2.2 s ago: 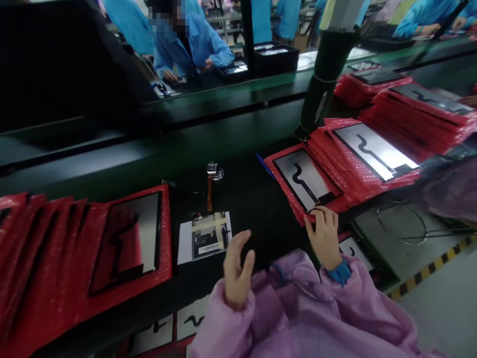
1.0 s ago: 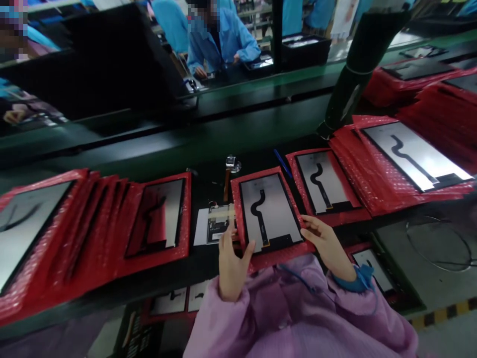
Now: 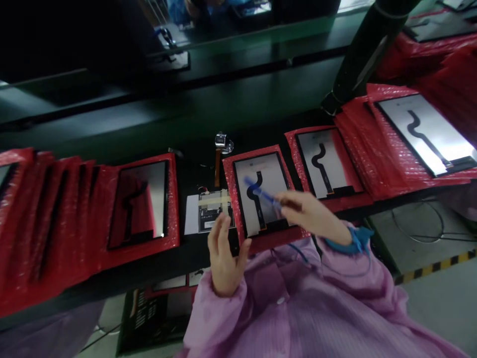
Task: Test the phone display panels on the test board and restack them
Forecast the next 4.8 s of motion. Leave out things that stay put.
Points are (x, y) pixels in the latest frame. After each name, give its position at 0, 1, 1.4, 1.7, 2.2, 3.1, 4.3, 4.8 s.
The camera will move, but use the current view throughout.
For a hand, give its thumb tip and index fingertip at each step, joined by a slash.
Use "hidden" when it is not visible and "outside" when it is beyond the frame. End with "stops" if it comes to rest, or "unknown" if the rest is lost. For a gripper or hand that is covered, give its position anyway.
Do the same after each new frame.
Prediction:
blue pen: (267, 196) (355, 226) (289, 219) (287, 220) (340, 212) (383, 201) (280, 237) (278, 161)
left hand: (247, 237)/(230, 216) (214, 253)/(221, 263) (244, 246)/(247, 243) stops
right hand: (284, 208)/(270, 204) (338, 198)/(324, 210) (271, 211)/(281, 222) (268, 214)/(280, 224) (316, 195)/(315, 197) (349, 184)/(353, 195) (245, 243)/(247, 256) (277, 161)/(280, 157)

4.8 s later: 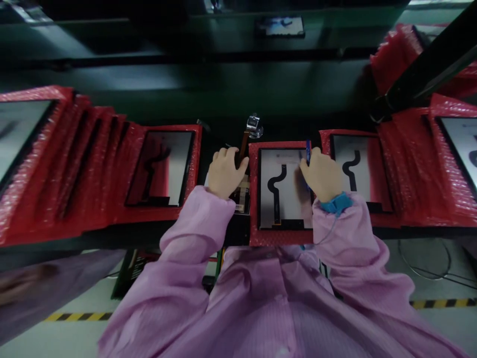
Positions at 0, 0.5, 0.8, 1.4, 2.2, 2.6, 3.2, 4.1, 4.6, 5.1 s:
orange test ribbon cable: (244, 145) (237, 149) (234, 149) (246, 159) (252, 179) (253, 180) (254, 182) hidden hidden (255, 185)
left hand: (245, 160)/(239, 152) (242, 150)/(229, 133) (236, 146)/(235, 146) (251, 158)/(252, 166) (257, 179)/(256, 186) (258, 179)/(257, 186) (259, 182)/(258, 188) (262, 181)/(258, 187) (266, 185)/(265, 186) (261, 186)/(255, 192)
right hand: (308, 159)/(310, 155) (273, 197)/(274, 165) (273, 196)/(266, 168) (274, 168)/(257, 176) (265, 182)/(268, 189) (265, 181)/(268, 188) (264, 183)/(269, 191) (264, 182)/(266, 190) (265, 185)/(266, 189) (259, 193)/(261, 194)

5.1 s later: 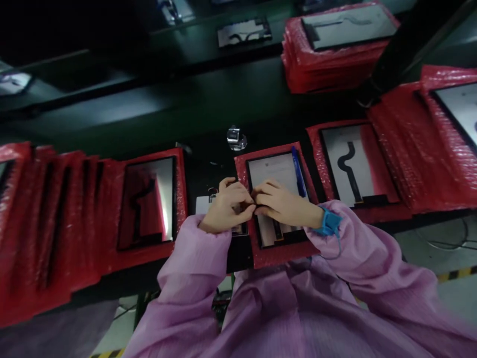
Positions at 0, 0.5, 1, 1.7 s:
orange test ribbon cable: (247, 204) (261, 182) stops
left hand: (254, 203)/(249, 210) (235, 229)/(232, 220) (242, 234)/(244, 215) (245, 234)/(246, 214)
right hand: (254, 211)/(257, 210) (269, 183)/(265, 176) (286, 183)/(276, 168) (288, 179)/(281, 164)

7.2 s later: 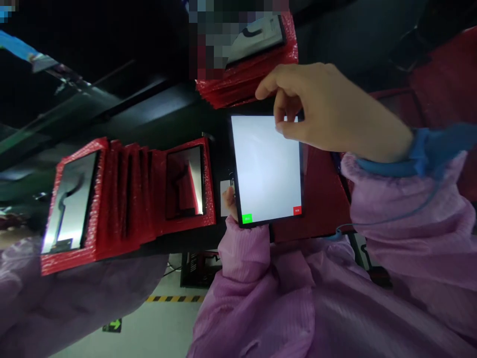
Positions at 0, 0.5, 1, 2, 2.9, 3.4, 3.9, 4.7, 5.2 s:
display panel with black flex cable: (267, 167) (266, 166) (266, 165) (279, 163) (304, 159) (317, 157) (314, 169) (299, 176) (299, 176)
orange test ribbon cable: hidden hidden hidden hidden (242, 157) (242, 157) (242, 157) (259, 174) (258, 179)
clear protective film: (287, 164) (298, 173) (308, 181) hidden hidden hidden hidden hidden hidden

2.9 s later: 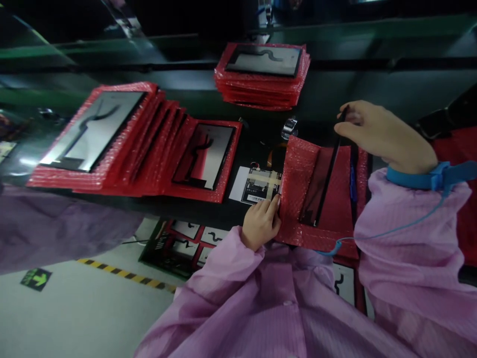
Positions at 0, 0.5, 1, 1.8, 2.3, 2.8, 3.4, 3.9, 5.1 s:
display panel with black flex cable: (328, 174) (340, 177) (333, 187) (318, 187) (318, 187) (314, 188) (321, 193) (329, 186) hidden
red bubble wrap sleeve: (313, 197) (313, 197) (313, 197) (313, 197) (313, 197) (313, 197) (317, 203) (330, 195) hidden
orange test ribbon cable: (274, 152) (274, 152) (274, 152) (282, 173) (283, 179) (273, 150) stops
left hand: (275, 212)/(279, 196) (275, 213)/(279, 195) (283, 216)/(291, 198) (286, 169)/(284, 175) (285, 178)/(284, 184) (284, 182)/(291, 171) (289, 210)/(291, 188) (297, 203)/(280, 181) unknown
right hand: (334, 127)/(334, 114) (341, 131)/(345, 112) (353, 149)/(351, 143) (292, 175)/(294, 180) (291, 183)/(294, 184) (328, 152)/(325, 148) (341, 143)/(346, 151) (374, 135)/(375, 133) (324, 158)/(322, 155)

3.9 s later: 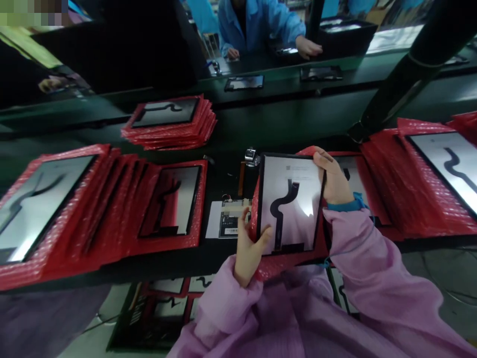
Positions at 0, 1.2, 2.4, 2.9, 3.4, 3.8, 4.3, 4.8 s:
display panel with black flex cable: (289, 204) hidden (173, 203) stops
red bubble wrap sleeve: (288, 214) hidden (172, 208) stops
display panel with black flex cable: (358, 189) (358, 189) (358, 189) (358, 189) (356, 196) (349, 205) (294, 206) (297, 200)
red bubble wrap sleeve: (360, 194) (360, 194) (360, 194) (360, 194) (355, 202) (347, 214) (294, 218) (295, 208)
right hand: (310, 155)/(312, 152) (282, 178)/(280, 176) (280, 180)/(279, 179) (307, 209)/(305, 201) (343, 237)/(338, 236) (383, 255)/(389, 243) (317, 194)/(311, 184) (316, 185)/(314, 174)

